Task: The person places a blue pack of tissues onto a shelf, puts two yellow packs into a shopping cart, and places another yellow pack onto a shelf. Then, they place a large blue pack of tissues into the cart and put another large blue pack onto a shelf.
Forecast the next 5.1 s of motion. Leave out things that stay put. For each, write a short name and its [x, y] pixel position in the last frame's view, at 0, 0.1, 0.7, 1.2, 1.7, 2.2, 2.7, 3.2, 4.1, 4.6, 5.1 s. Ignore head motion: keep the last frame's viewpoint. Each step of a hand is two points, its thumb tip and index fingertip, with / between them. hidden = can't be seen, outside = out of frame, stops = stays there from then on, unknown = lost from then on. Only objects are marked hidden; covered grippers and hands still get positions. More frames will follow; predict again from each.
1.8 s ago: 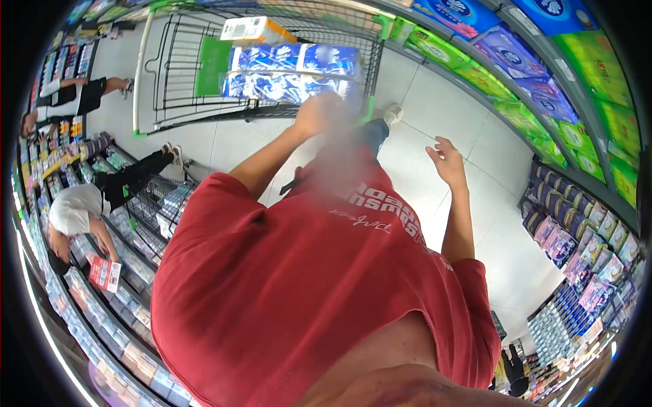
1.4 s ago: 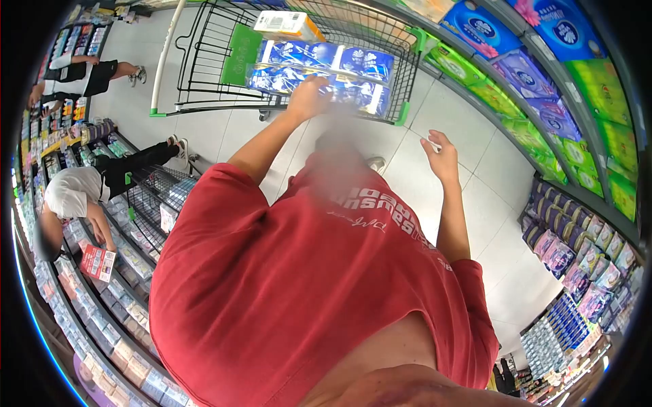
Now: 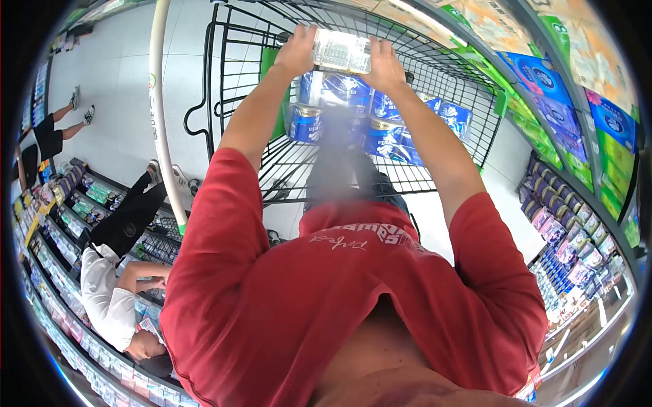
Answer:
yellow and cream tissue pack: [341, 51] [347, 53] [568, 159] [577, 184] [569, 238] [573, 245] hidden hidden hidden hidden hidden

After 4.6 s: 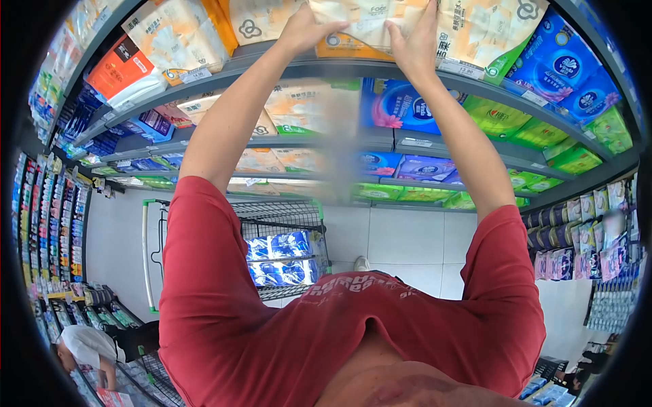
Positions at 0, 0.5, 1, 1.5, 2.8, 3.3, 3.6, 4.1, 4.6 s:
wire shopping cart with green trim: [267, 244] [267, 244] [235, 260] [231, 265] [205, 257] [184, 242] [174, 230] [160, 225] [144, 222]

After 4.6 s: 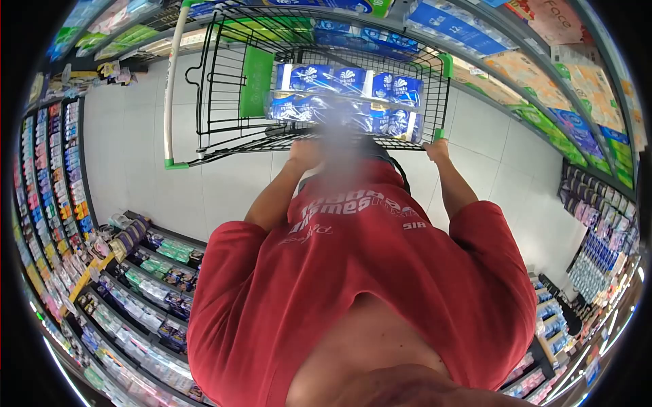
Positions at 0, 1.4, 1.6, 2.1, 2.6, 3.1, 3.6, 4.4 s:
wire shopping cart with green trim: [316, 90] [311, 74] stops
large blue Vinda 1800 toilet roll pack: [346, 82] [340, 74] [341, 80] [341, 79] [342, 69] outside hidden hidden
left hand: [320, 153]/[317, 151] [281, 58]/[269, 60] [283, 59]/[271, 69] [286, 57]/[290, 64] [275, 54]/[281, 59] [159, 21]/[164, 14] unknown
right hand: [424, 142]/[442, 142] [405, 73]/[420, 81] [412, 67]/[414, 86] [404, 73]/[398, 79] [412, 68]/[406, 72] [462, 47]/[449, 38] unknown

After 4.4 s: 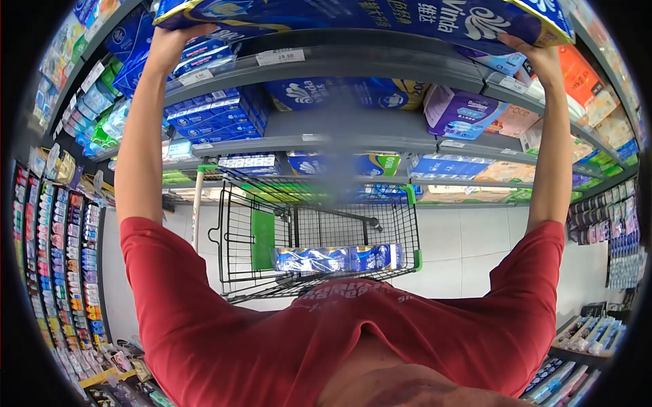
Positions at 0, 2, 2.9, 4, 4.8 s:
large blue Vinda 2000 toilet roll pack: [338, 258] [338, 258] [330, 253] [332, 249] [297, 173]
left hand: [207, 30]/[206, 11] [285, 91]/[276, 69] [282, 267]/[279, 242] [280, 257]/[282, 236] [126, 184]/[139, 159]
right hand: [510, 40]/[508, 23] [425, 88]/[450, 79] [378, 262]/[382, 234] [388, 252]/[382, 226] [542, 169]/[526, 144]

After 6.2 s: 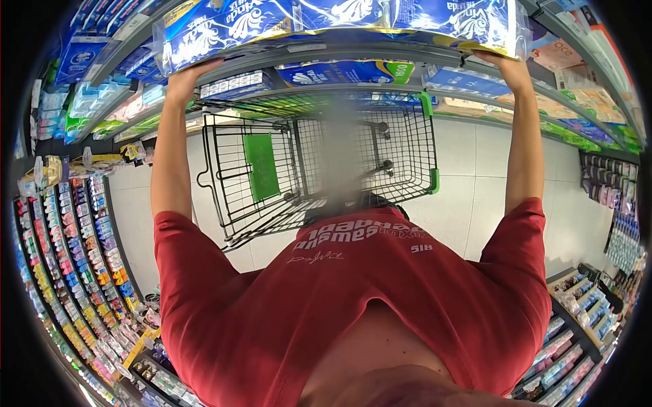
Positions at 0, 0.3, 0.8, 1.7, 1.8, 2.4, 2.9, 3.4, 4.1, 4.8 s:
wire shopping cart with green trim: [316, 163] [316, 163] [316, 163] [316, 163] [316, 163] [310, 164] [309, 172] [300, 184] [307, 209] [345, 167]
left hand: [213, 64]/[213, 55] [230, 52]/[225, 41] [242, 45]/[239, 37] [254, 38]/[241, 38] [255, 45]/[227, 45] [280, 221]/[277, 226] [273, 223]/[271, 229] [268, 230]/[266, 234] [418, 213]/[411, 205] [428, 187]/[411, 180]
right hand: [477, 53]/[477, 42] [471, 50]/[478, 38] [449, 37]/[450, 27] [423, 29]/[437, 22] [428, 37]/[449, 28] [426, 186]/[435, 186] [419, 193]/[431, 191] [404, 216]/[421, 215] [446, 262]/[445, 261] [508, 256]/[505, 255]

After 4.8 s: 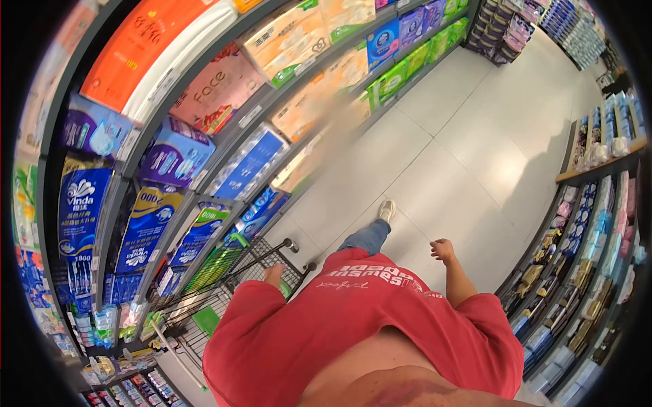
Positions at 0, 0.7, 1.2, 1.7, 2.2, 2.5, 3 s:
wire shopping cart with green trim: [226, 295] [263, 248] [326, 191] [406, 123] [467, 75] [474, 72] [493, 50]
left hand: [284, 268]/[273, 271] [328, 213]/[317, 222] [390, 164]/[365, 170] [444, 115]/[424, 115] [496, 90]/[483, 87] [496, 85]/[486, 83] [510, 68]/[501, 65]
right hand: [431, 243]/[432, 243] [484, 201]/[484, 205] [538, 151]/[537, 155] [545, 125]/[544, 129] [553, 113]/[552, 117] [562, 101]/[561, 105] [571, 120]/[569, 125]

